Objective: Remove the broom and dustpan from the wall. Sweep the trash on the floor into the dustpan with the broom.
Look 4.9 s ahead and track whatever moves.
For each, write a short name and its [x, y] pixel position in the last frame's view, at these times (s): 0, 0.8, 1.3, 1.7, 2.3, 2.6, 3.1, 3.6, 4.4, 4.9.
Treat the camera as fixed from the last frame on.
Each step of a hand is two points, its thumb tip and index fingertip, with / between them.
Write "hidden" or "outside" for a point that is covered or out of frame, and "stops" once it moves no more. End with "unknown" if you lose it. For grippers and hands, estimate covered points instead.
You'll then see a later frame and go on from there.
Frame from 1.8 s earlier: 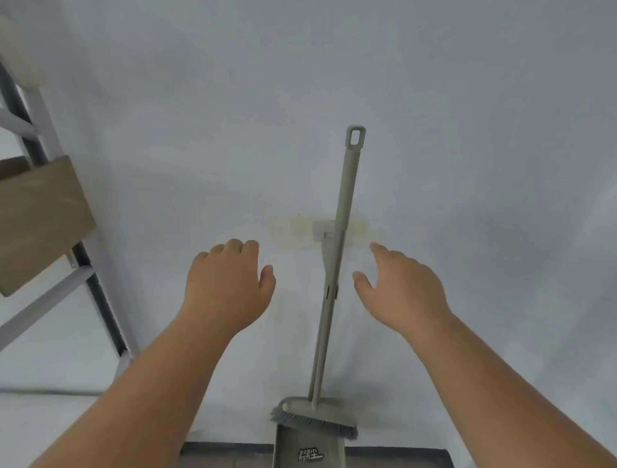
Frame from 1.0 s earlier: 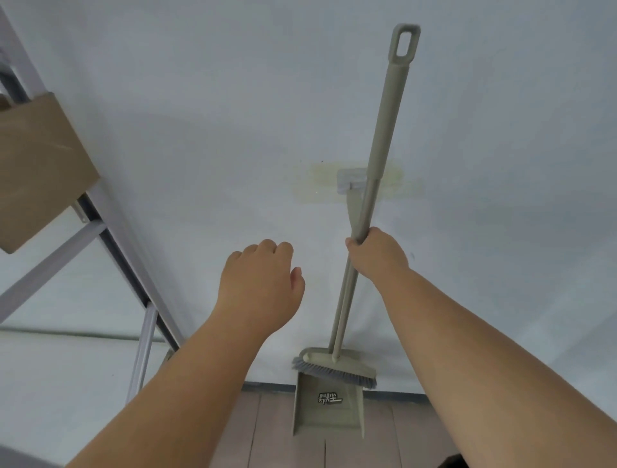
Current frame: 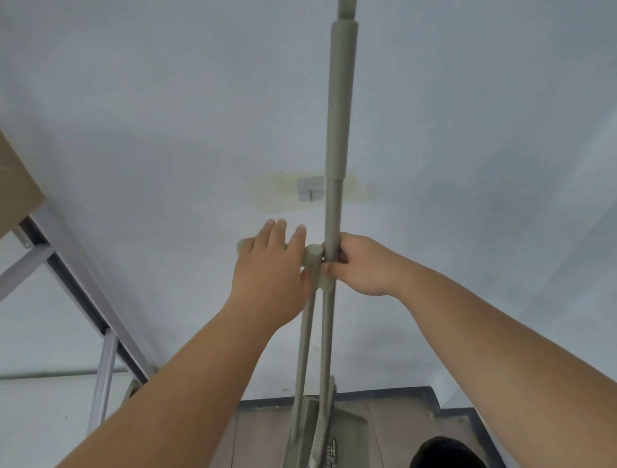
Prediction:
grey-green broom: [330, 280] [306, 304] [304, 322] [317, 355] [346, 400] [364, 418] outside outside outside hidden
long-handled dustpan: [330, 439] outside outside outside outside outside outside outside hidden hidden
left hand: [309, 266]/[298, 228] [297, 282]/[266, 287] [274, 304]/[243, 307] [266, 346]/[241, 342] [277, 440]/[246, 438] [284, 467]/outside outside outside unknown
right hand: [323, 262]/[314, 258] [298, 284]/[294, 287] [296, 305]/[294, 307] [310, 327]/[308, 331] [336, 399]/[334, 399] [363, 433]/[350, 419] outside outside outside unknown

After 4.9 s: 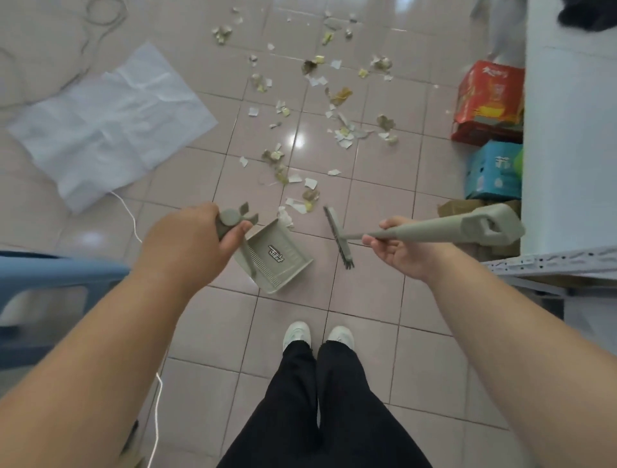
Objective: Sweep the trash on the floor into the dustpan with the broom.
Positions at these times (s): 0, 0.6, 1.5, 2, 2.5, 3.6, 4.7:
grey-green broom: [388, 234] [332, 218] [319, 241] [315, 229] [319, 253] [308, 221] [266, 227]
long-handled dustpan: [274, 257] [258, 249] [257, 222] [247, 211] [243, 203] [211, 217] [190, 212]
left hand: [246, 215]/[213, 228] [202, 222]/[176, 239] [209, 224]/[192, 233] [195, 214]/[177, 225] [210, 198]/[192, 211] [162, 224]/[151, 238] [158, 223]/[144, 236]
right hand: [378, 226]/[379, 228] [327, 210]/[329, 212] [318, 249]/[316, 247] [316, 237]/[312, 235] [328, 258]/[321, 249] [312, 226]/[306, 219] [272, 235]/[263, 235]

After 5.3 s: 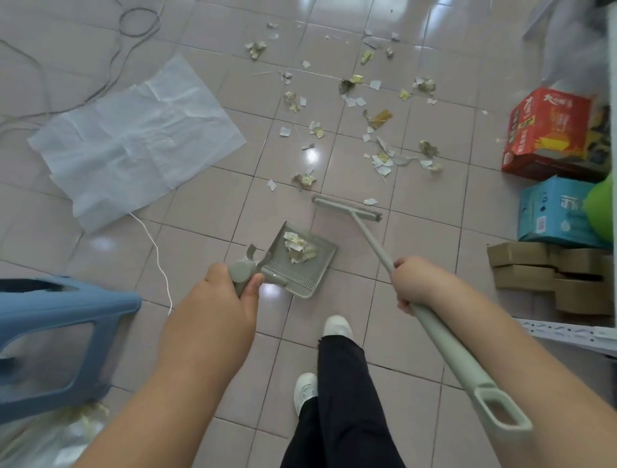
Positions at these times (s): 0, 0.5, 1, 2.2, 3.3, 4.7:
grey-green broom: [390, 267] [450, 212] [437, 225] [318, 153] [349, 164] [446, 121]
long-handled dustpan: [298, 260] [397, 176] [402, 155] [240, 127] [241, 101] [419, 29]
left hand: [258, 269]/[234, 289] [363, 170]/[337, 185] [375, 153]/[347, 166] [197, 119]/[172, 137] [223, 99]/[203, 117] [403, 21]/[379, 27]
right hand: [405, 278]/[386, 277] [462, 220]/[446, 221] [448, 226]/[432, 229] [328, 160]/[322, 161] [354, 159]/[344, 159] [452, 121]/[439, 128]

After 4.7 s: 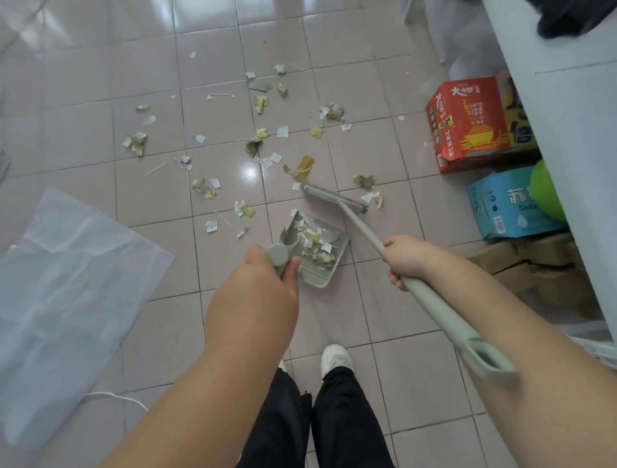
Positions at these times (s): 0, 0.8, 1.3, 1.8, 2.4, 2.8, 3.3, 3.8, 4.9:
grey-green broom: [385, 253] [431, 211] [457, 236] [414, 243] [385, 220] [311, 238] [333, 228] [235, 246] [221, 279]
long-handled dustpan: [316, 250] [347, 232] [372, 211] [372, 217] [281, 264] [226, 265] [197, 275] [104, 343] [45, 302]
left hand: [290, 249]/[264, 269] [328, 206]/[301, 221] [351, 184]/[323, 200] [349, 187]/[321, 203] [234, 252]/[217, 280] [188, 271]/[167, 297] [176, 284]/[161, 307] [55, 358]/[52, 385] [20, 302]/[11, 330]
right hand: [392, 257]/[379, 259] [439, 216]/[429, 219] [471, 237]/[449, 233] [425, 246]/[411, 254] [391, 222]/[381, 227] [319, 245]/[311, 254] [336, 224]/[331, 227] [242, 245]/[241, 253] [221, 279]/[220, 277]

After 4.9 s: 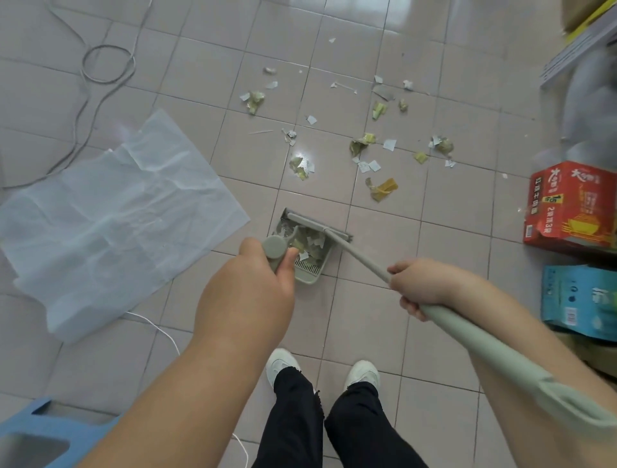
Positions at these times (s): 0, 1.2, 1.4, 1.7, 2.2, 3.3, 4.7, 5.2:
grey-green broom: [390, 280] [538, 184] [506, 166] [465, 185] [504, 145] [423, 174] [452, 207] [400, 232]
long-handled dustpan: [306, 249] [482, 127] [482, 124] [474, 122] [447, 125] [392, 128] [359, 192] [355, 218]
paper scraps: [362, 150] [362, 150] [362, 150] [472, 116] [445, 119] [392, 123] [360, 187] [360, 214]
left hand: [290, 241]/[264, 261] [461, 111]/[431, 129] [461, 110]/[432, 126] [459, 111]/[430, 127] [431, 117]/[399, 141] [380, 126]/[355, 148] [358, 196]/[330, 215] [351, 201]/[323, 221]
right hand: [398, 282]/[382, 276] [551, 181]/[524, 177] [521, 166]/[499, 171] [476, 192]/[461, 199] [517, 143]/[498, 152] [430, 170]/[417, 177] [466, 203]/[441, 200] [411, 235]/[406, 241]

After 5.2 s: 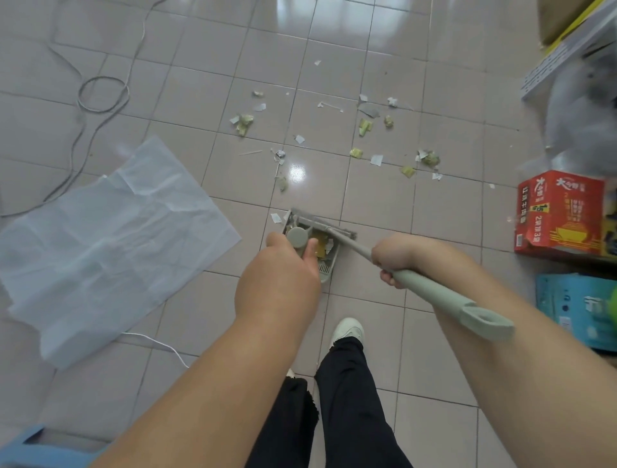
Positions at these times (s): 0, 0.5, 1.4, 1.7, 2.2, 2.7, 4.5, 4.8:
grey-green broom: [372, 255] [349, 228] [309, 247] [330, 258] [319, 220] [353, 130] [279, 114] [325, 117]
long-handled dustpan: [315, 248] [248, 278] [214, 252] [212, 248] [235, 210] [290, 110] [237, 85] [236, 80]
paper scraps: [320, 244] [245, 272] [214, 246] [216, 246] [233, 208] [289, 102] [235, 76] [234, 74]
left hand: [310, 232]/[285, 252] [220, 284]/[198, 308] [205, 254]/[187, 277] [206, 251]/[190, 271] [218, 205]/[198, 228] [256, 93]/[241, 120] [206, 77]/[194, 107] [206, 66]/[193, 94]
right hand: [383, 257]/[378, 264] [356, 233]/[351, 238] [316, 248]/[309, 252] [335, 254]/[326, 256] [322, 217]/[315, 220] [361, 126]/[347, 132] [283, 123]/[282, 115] [327, 112]/[324, 129]

